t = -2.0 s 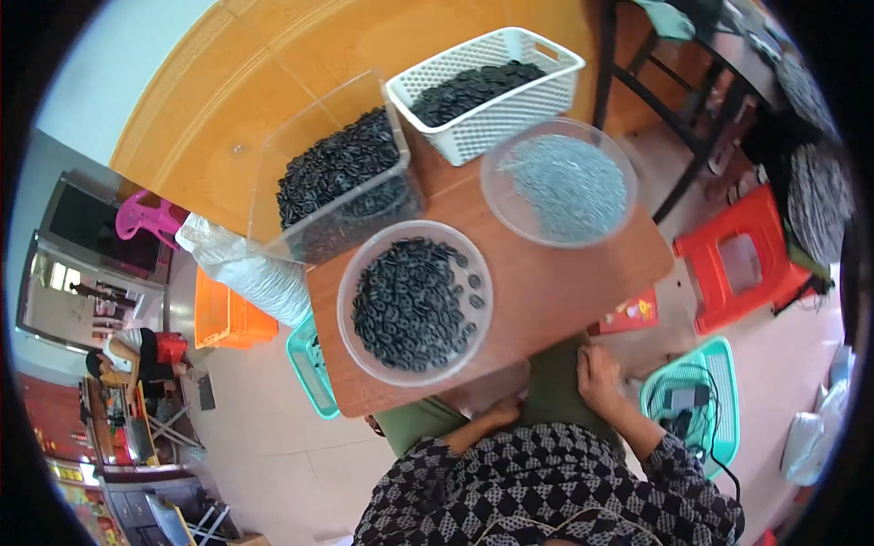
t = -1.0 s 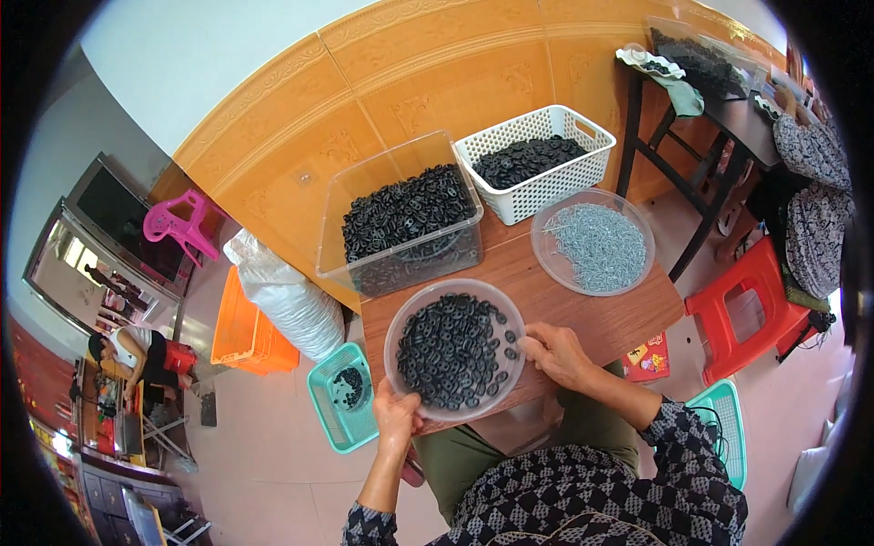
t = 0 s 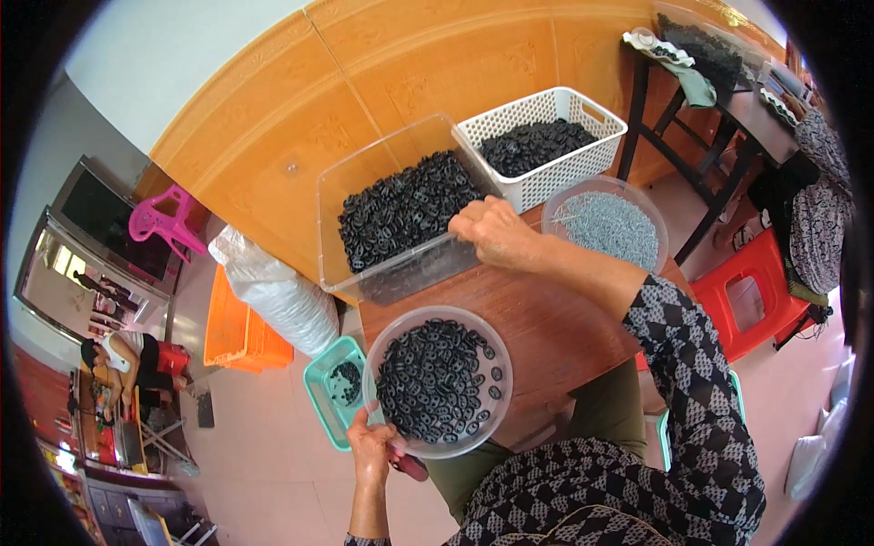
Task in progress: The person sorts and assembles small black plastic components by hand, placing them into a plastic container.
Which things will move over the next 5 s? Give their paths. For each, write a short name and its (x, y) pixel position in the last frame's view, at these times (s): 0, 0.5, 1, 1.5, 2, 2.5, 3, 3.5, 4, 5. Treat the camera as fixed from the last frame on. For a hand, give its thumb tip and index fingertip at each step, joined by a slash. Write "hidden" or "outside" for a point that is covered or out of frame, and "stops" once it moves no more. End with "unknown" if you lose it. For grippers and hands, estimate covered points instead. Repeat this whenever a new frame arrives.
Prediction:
round clear bowl of black plastic parts: (437, 381) (438, 383) (435, 381) (434, 373) (439, 378) (438, 373) (440, 378) (439, 375) (442, 377) (461, 364)
left hand: (390, 430)/(379, 406) (391, 432)/(380, 407) (388, 433)/(377, 408) (389, 424)/(379, 402) (391, 423)/(382, 408) (389, 418)/(378, 401) (393, 421)/(379, 403) (392, 417)/(378, 399) (397, 423)/(383, 404) (428, 433)/(400, 413)
right hand: (472, 237)/(465, 236) (479, 243)/(473, 241) (483, 246)/(479, 244) (448, 217)/(452, 218) (434, 229)/(415, 220) (437, 246)/(422, 212) (453, 235)/(438, 207) (452, 226)/(442, 202) (448, 203)/(443, 199) (529, 339)/(524, 323)

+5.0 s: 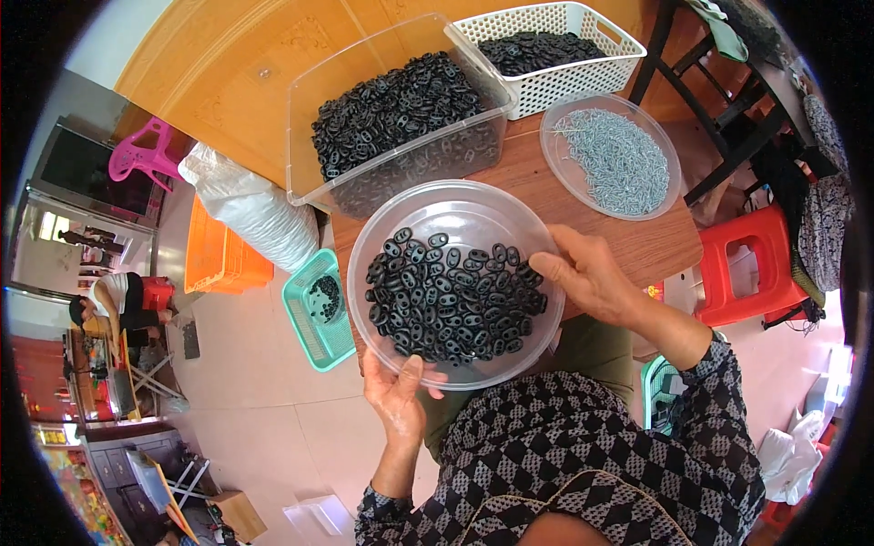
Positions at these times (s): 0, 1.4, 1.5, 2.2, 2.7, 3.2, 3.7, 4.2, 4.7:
round clear bowl of black plastic parts: (456, 284) (462, 275) (468, 274) (546, 258) (504, 241) (503, 237) (549, 200) (616, 237) (524, 228)
left hand: (413, 364)/(381, 339) (447, 347)/(425, 320) (449, 347)/(425, 319) (434, 337)/(402, 318) (397, 322)/(375, 320) (397, 343)/(386, 317) (424, 319)/(409, 304) (477, 328)/(454, 307) (376, 342)/(372, 325)
right hand: (540, 262)/(532, 241) (464, 258)/(444, 250) (460, 248)/(441, 238) (441, 282)/(450, 264) (439, 291)/(433, 255) (445, 264)/(450, 252) (486, 188)/(485, 180) (481, 239)/(478, 229) (497, 265)/(493, 247)

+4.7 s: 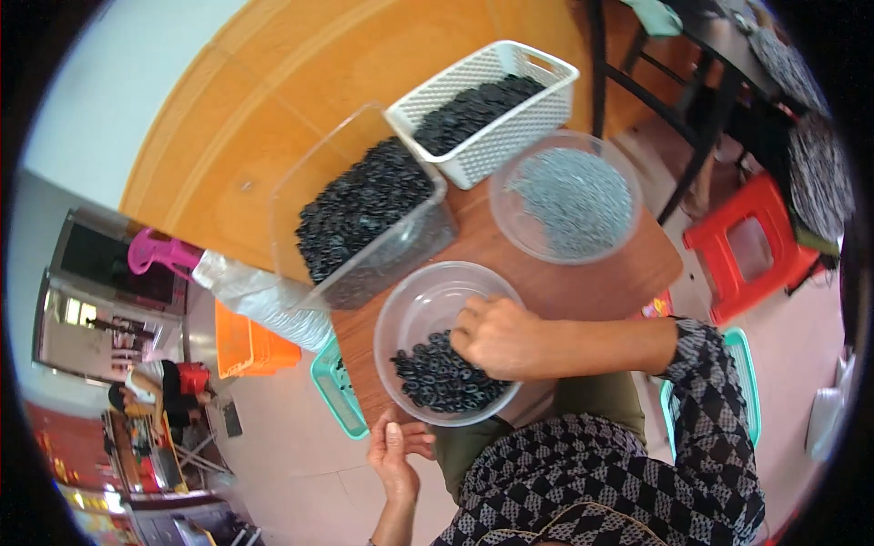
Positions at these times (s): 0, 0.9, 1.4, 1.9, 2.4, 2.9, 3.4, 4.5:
handful of black plastic parts: hidden hidden (383, 213) (390, 210) (358, 182) (344, 165) (349, 165) (399, 233)
left hand: (391, 425)/(389, 409) (350, 203)/(346, 220) (352, 198)/(386, 216) (357, 176)/(374, 181) (328, 147)/(342, 152) (319, 129)/(329, 134) (322, 131)/(334, 136) (370, 204)/(387, 208)
right hand: (476, 353)/(471, 339) (378, 183)/(407, 183) (373, 182)/(410, 177) (362, 174)/(389, 184) (341, 150)/(355, 162) (330, 133)/(341, 147) (333, 135)/(343, 149) (381, 204)/(399, 211)

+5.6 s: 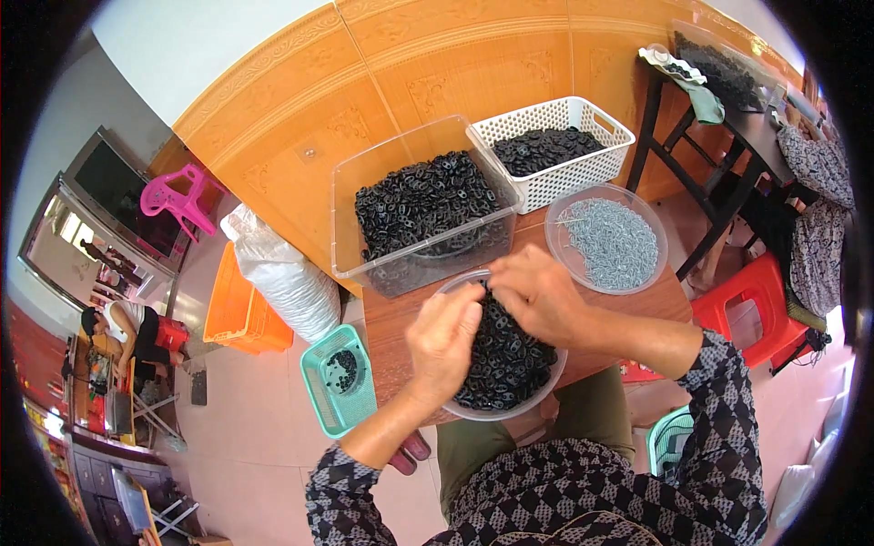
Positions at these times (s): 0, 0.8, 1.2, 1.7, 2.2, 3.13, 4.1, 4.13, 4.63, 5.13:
handful of black plastic parts: hidden (425, 211) (427, 210) (418, 188) (403, 165) (430, 213) (437, 232) (438, 232) (435, 233) hidden
left hand: (475, 310)/(472, 293) (405, 185)/(394, 201) (407, 174)/(407, 195) (406, 152)/(413, 159) (397, 131)/(398, 139) (424, 175)/(428, 186) (435, 232)/(431, 226) (436, 234)/(432, 226) (438, 248)/(425, 229) (391, 302)/(372, 294)
right hand: (500, 291)/(499, 291) (424, 180)/(446, 189) (415, 172)/(438, 186) (410, 157)/(424, 166) (400, 135)/(407, 144) (432, 179)/(441, 190) (440, 233)/(444, 226) (441, 235)/(444, 226) (454, 243)/(445, 230) (492, 235)/(481, 222)

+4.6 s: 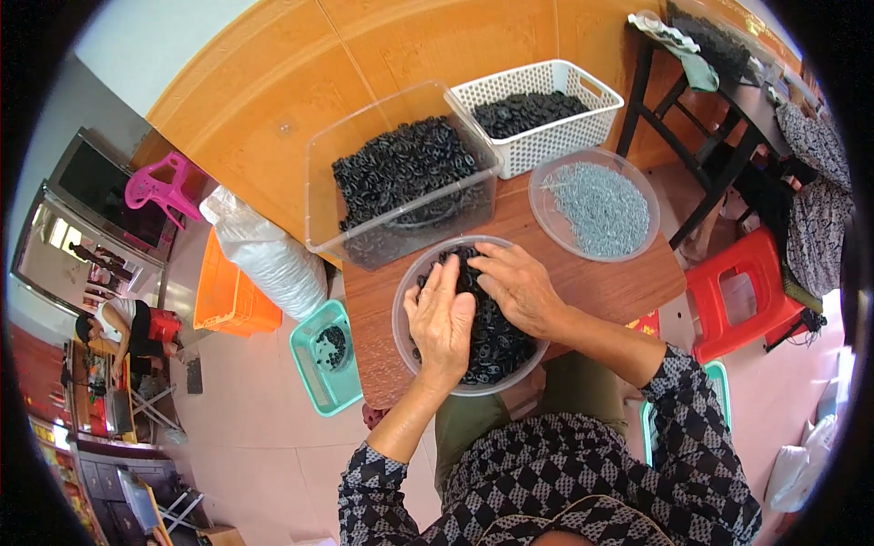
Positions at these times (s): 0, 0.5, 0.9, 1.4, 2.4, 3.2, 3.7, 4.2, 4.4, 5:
round clear bowl of black plastic parts: (475, 317) (475, 317) (477, 296) stops
small black oval plastic part: hidden hidden hidden hidden (460, 326) (478, 317) (483, 309) (505, 310) (503, 313) hidden
left hand: (470, 297)/(449, 265) (403, 357)/(377, 343) (410, 332)/(387, 314) (405, 323)/(385, 309) (458, 322)/(454, 312) (473, 333)/(486, 321) (484, 309)/(489, 303) (504, 313)/(500, 298) (506, 319)/(497, 297) (556, 319)/(545, 300)
right hand: (487, 280)/(475, 260) (540, 272)/(528, 257) (553, 283)/(547, 270) (550, 293)/(545, 283) (531, 313)/(526, 301) (528, 311)/(523, 301) (517, 311)/(513, 302) (516, 312)/(516, 308) (513, 314)/(512, 307) (572, 304)/(570, 311)

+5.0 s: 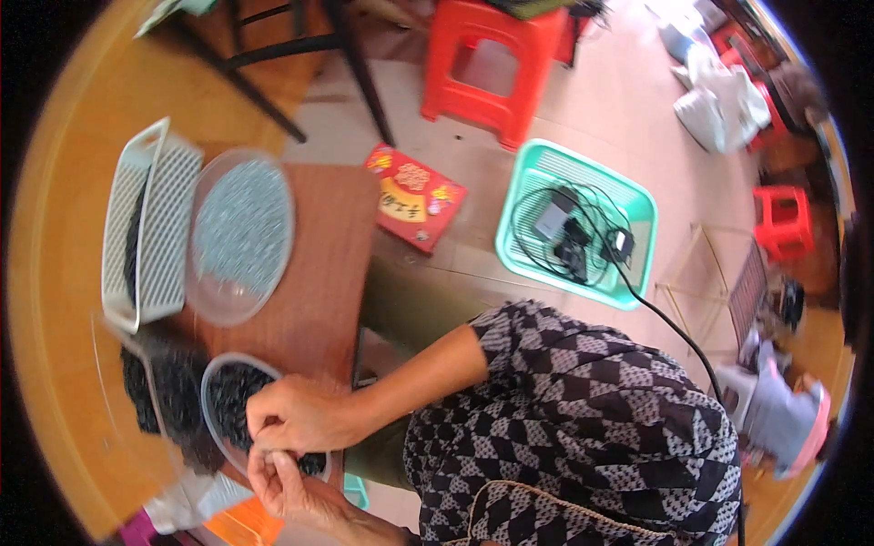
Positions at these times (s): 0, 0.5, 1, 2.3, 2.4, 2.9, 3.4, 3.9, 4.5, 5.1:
small black oval plastic part: hidden hidden hidden hidden hidden hidden (296, 400) (332, 439) stops
left hand: (276, 452)/(256, 442) (317, 362)/(311, 361) (339, 298)/(343, 326) (357, 343)/(369, 360) (358, 341)/(371, 359) (362, 329)/(374, 341) (290, 401)/(292, 403) (330, 442)/(332, 435) (337, 450)/(340, 437) (329, 450)/(335, 437)
right hand: (265, 438)/(274, 437) (297, 368)/(312, 369) (329, 347)/(342, 338) (338, 339)/(342, 328) (337, 337)/(340, 327) (330, 338)/(332, 328) (294, 354)/(289, 345) (246, 268)/(235, 267) (249, 270)/(237, 276) (202, 317)/(197, 316)

